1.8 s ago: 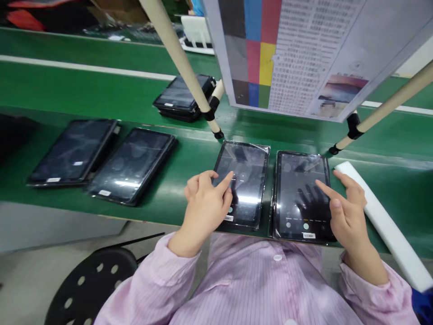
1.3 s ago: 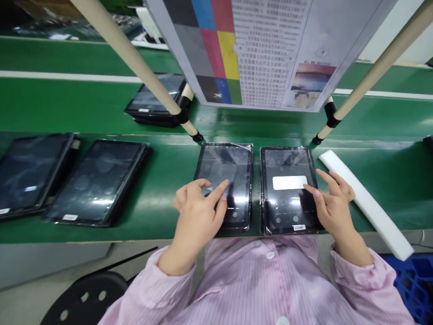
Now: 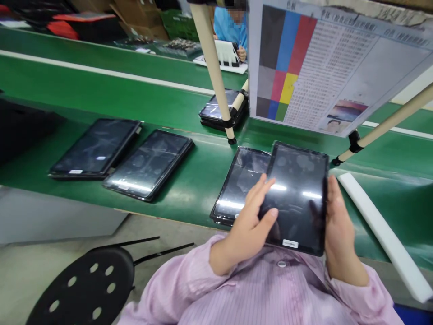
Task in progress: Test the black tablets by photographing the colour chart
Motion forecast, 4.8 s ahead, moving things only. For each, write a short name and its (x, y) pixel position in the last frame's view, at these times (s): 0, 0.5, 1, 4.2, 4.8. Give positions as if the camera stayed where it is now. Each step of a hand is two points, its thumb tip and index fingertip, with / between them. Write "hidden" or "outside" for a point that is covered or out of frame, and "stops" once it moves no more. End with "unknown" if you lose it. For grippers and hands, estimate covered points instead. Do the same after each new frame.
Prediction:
black tablet: (296, 197) (246, 189) (270, 197) outside outside
black tablet: (222, 106) (222, 106) (222, 106) (312, 180) (304, 198)
left hand: (276, 209)/(275, 181) (224, 178)/(227, 170) (241, 187)/(233, 169) (292, 195)/(286, 184) (276, 230)/(272, 197)
right hand: (336, 197)/(331, 178) (271, 185)/(276, 177) (298, 211)/(306, 181) unknown

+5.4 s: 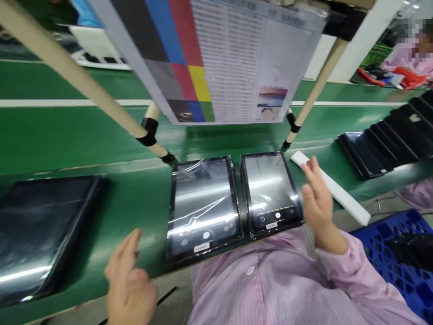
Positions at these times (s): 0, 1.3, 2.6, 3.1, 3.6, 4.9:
black tablet: (203, 206) (203, 206) (203, 206) (203, 206) (196, 201) (240, 153)
white foam strip: (332, 187) (280, 176) (302, 183) (314, 176) (328, 195) (328, 195)
left hand: (151, 260)/(145, 229) (209, 266)/(209, 239) (223, 247)/(228, 230) (217, 246)/(214, 227) (170, 225)/(150, 213) (240, 223)/(142, 204)
right hand: (297, 188)/(297, 165) (299, 183)/(289, 178) (313, 192)/(304, 184) (319, 196)/(319, 186) (310, 215)/(297, 206) (291, 158)/(256, 152)

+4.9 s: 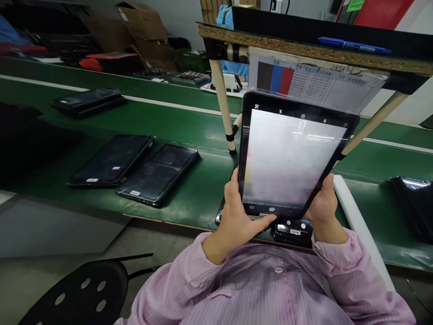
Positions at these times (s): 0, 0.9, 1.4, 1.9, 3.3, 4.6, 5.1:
black tablet: (294, 228) (294, 228) (294, 228) (294, 228) (305, 167) (288, 156) (304, 181)
black tablet: (292, 158) (274, 166) (268, 176) (249, 191) (255, 189) stops
left hand: (273, 212)/(234, 168) (232, 190)/(229, 173) (232, 193)/(228, 177) (227, 190)/(229, 181) (276, 208)/(252, 171) (231, 189)/(234, 170) (263, 192)/(258, 178)
right hand: (330, 171)/(301, 162) (328, 178)/(315, 145) (313, 173)/(314, 136) (334, 192)/(332, 185) (334, 195)/(330, 169) (333, 182)/(288, 175) (350, 185)/(369, 145)

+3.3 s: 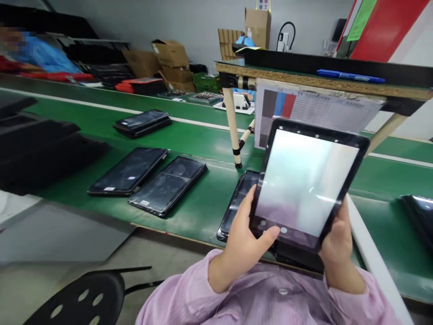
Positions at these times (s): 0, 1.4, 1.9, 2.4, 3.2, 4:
black tablet: (306, 185) (290, 173) (306, 199) (310, 221) stops
left hand: (277, 225)/(255, 186) (234, 205)/(239, 185) (265, 207)/(261, 192) (299, 234)/(290, 207) (252, 205)/(254, 197) (270, 222)/(278, 207)
right hand: (337, 215)/(334, 186) (335, 201)/(291, 191) (352, 205)/(369, 165) (342, 205)/(337, 194) (335, 228)/(322, 223) (338, 229)/(331, 215)

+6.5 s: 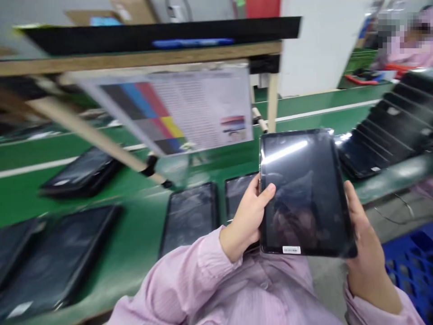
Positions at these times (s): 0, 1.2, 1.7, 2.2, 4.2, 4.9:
black tablet: (303, 192) hidden (369, 144) hidden hidden hidden
black tablet: (81, 170) (81, 170) (81, 170) (81, 170) hidden (125, 231)
left hand: (280, 181)/(271, 171) (260, 205)/(263, 205) (241, 220)/(248, 216) (209, 249)/(218, 253) unknown

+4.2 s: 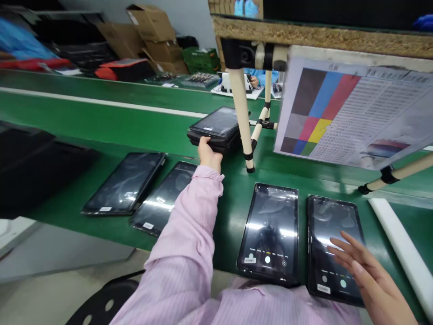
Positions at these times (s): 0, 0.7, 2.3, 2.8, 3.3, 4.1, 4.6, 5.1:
black tablet: hidden (226, 224) (355, 248) (339, 242) stops
white foam strip: (403, 251) (403, 251) (403, 251) (403, 251) (383, 245) (350, 234) (356, 239) (358, 242)
right hand: (350, 258)/(340, 235) (303, 236)/(300, 202) (409, 258)/(378, 232) (408, 269)/(421, 252) unknown

